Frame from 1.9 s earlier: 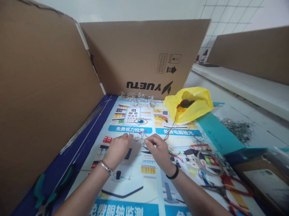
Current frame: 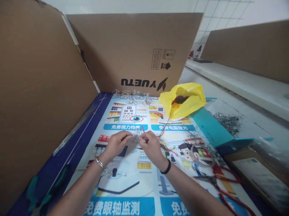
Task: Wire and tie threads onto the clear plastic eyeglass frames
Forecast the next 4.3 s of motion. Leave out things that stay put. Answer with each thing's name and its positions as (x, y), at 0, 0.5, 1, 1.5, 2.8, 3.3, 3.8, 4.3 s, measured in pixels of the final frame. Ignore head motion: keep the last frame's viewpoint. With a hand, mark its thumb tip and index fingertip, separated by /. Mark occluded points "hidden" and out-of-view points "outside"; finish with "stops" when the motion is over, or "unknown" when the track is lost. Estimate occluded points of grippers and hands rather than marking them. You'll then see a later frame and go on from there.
right hand: (142, 138)/(142, 141) (141, 138)/(141, 142) (141, 137)/(141, 142) (142, 138)/(141, 141) (141, 139)/(137, 141) stops

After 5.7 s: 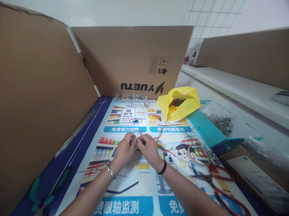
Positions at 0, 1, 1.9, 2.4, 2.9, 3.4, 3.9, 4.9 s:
clear plastic frame piece with wire and threads: (136, 142) (135, 142) (135, 141) (135, 142) (134, 140) (134, 140) (130, 140) (131, 141)
left hand: (134, 140)/(136, 139) (131, 143)/(129, 147) (131, 144)/(131, 149) (132, 144)/(134, 150) (131, 143)/(132, 149) (133, 145)/(132, 150) (121, 139)/(123, 139) (126, 138)/(125, 141)

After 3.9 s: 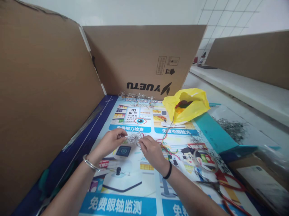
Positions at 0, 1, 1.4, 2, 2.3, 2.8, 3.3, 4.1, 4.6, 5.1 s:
left hand: (126, 138)/(127, 138) (130, 137)/(130, 140) (130, 136)/(130, 140) (129, 136)/(128, 136) (134, 141)/(134, 142) (131, 141)/(131, 143) (135, 141)/(137, 141) (133, 139)/(135, 139) (131, 139)/(134, 132) (132, 139)/(133, 141)

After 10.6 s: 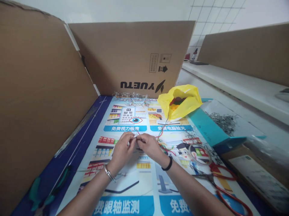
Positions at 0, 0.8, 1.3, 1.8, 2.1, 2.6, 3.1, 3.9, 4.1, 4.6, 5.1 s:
left hand: (134, 140)/(135, 142) (128, 137)/(132, 133) (127, 136)/(133, 134) (132, 137)/(133, 137) (134, 140)/(135, 138) (133, 138)/(133, 139) (134, 138)/(133, 139) (136, 139)/(138, 139) stops
right hand: (139, 141)/(135, 143) (140, 141)/(136, 142) stops

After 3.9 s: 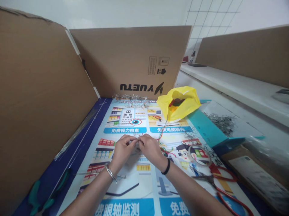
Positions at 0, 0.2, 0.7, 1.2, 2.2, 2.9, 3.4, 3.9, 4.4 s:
right hand: (141, 141)/(138, 143) (140, 141)/(138, 143) (140, 140)/(138, 144) (142, 140)/(138, 142) (143, 140)/(140, 138) (143, 141)/(140, 139) (142, 139)/(140, 138) (141, 140)/(139, 138) (140, 142)/(138, 139)

